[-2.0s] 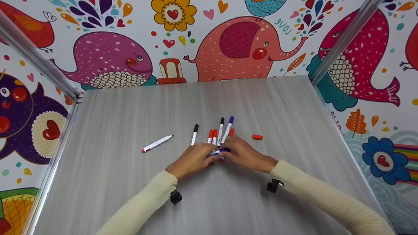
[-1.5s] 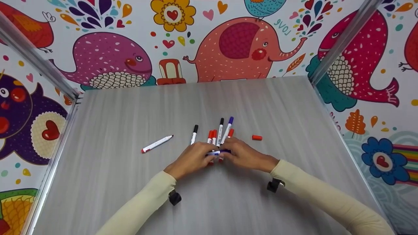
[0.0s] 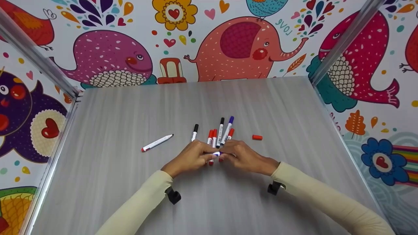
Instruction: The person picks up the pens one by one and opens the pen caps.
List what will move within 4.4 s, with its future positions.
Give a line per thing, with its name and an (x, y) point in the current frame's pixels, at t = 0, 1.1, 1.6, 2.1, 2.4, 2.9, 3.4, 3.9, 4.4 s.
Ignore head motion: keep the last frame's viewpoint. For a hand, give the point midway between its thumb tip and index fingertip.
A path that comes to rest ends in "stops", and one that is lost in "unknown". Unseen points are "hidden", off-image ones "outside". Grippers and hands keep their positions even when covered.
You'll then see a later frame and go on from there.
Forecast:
white marker with blue trim: (216, 154) (216, 155) (215, 156) (208, 150) (200, 151) (194, 152) (182, 152) (173, 152) (168, 152)
blue marker cap: (223, 153) (221, 155) (221, 155) (222, 148) (225, 148) (232, 144) (240, 141) (244, 141) (248, 141)
left hand: (219, 158) (218, 158) (217, 159) (210, 154) (205, 156) (197, 157) (185, 156) (175, 156) (169, 156)
right hand: (218, 160) (217, 160) (217, 161) (220, 154) (220, 153) (228, 151) (237, 146) (242, 146) (245, 147)

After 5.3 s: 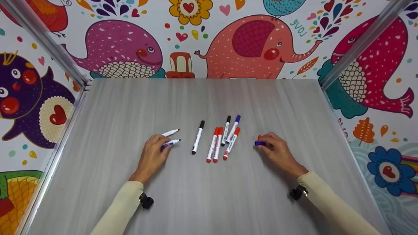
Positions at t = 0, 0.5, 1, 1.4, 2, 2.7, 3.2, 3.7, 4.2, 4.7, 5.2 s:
left hand: (171, 147) (172, 147) (172, 147) (171, 146) (172, 146) (173, 147) (179, 148) (183, 152) (189, 154) stops
right hand: (257, 147) (260, 148) (261, 147) (262, 148) (262, 147) (262, 144) (261, 142) (257, 141) (251, 140) (247, 139) (240, 139)

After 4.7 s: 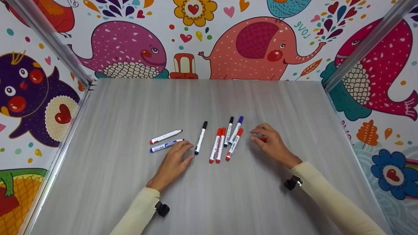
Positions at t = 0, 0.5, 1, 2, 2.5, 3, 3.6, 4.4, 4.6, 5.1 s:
white marker with black trim: (201, 140) (201, 140) (201, 140) (201, 140) (201, 140) (201, 140) (201, 140) (202, 142) (205, 144) (211, 148)
black marker cap: (205, 125) (205, 125) (205, 125) (205, 125) (205, 125) (205, 125) (205, 125) (207, 126) (209, 127) (214, 129)
left hand: (193, 155) (195, 155) (195, 155) (195, 154) (196, 153) (197, 152) (199, 151) (201, 154) (202, 155) (210, 159)
right hand: (250, 140) (243, 140) (235, 140) (222, 138) (215, 134) (211, 131) (207, 129) (206, 130) (208, 131) (212, 133)

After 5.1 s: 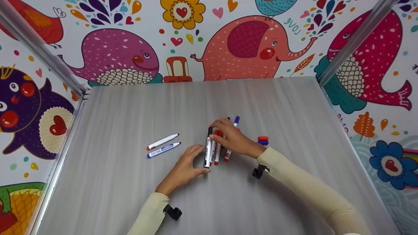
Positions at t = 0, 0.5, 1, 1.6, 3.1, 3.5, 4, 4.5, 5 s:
white marker with black trim: (208, 151) (215, 156) (218, 160) (217, 164) (214, 160) stops
black marker cap: (210, 131) (216, 135) (218, 138) (219, 141) (227, 152) (227, 155) (227, 157) stops
left hand: (208, 161) (215, 165) stops
right hand: (209, 135) (215, 140) (216, 143) (217, 146) (222, 155) (223, 158) (223, 161) (222, 163) (220, 164)

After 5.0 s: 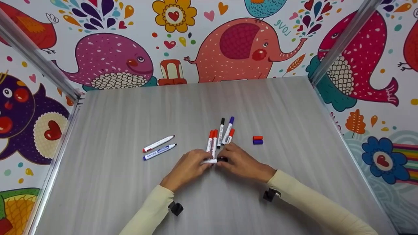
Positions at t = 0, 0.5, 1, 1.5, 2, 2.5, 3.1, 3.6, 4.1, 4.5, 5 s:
white marker with black trim: (208, 161) (209, 162) (211, 162) (212, 164) (215, 162) (216, 163) stops

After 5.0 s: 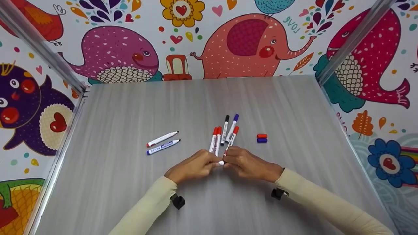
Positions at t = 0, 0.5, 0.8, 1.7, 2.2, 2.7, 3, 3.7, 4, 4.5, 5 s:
white marker with black trim: (220, 163) (220, 162) (220, 162) (205, 154) (197, 155) (188, 152) (184, 153) (179, 155) (177, 155) (175, 154) (173, 154)
black marker cap: hidden hidden hidden (232, 159) (236, 154) (242, 152) (246, 151) (252, 148) (253, 147) (256, 146) (259, 145)
left hand: (218, 170) (219, 169) (220, 169) (210, 158) (200, 160) (192, 156) (187, 157) (181, 159) (180, 159) (178, 158) (175, 157)
right hand: (221, 168) (222, 168) (222, 167) (230, 164) (234, 160) (241, 158) (244, 156) (250, 154) (251, 153) (255, 151) (258, 149)

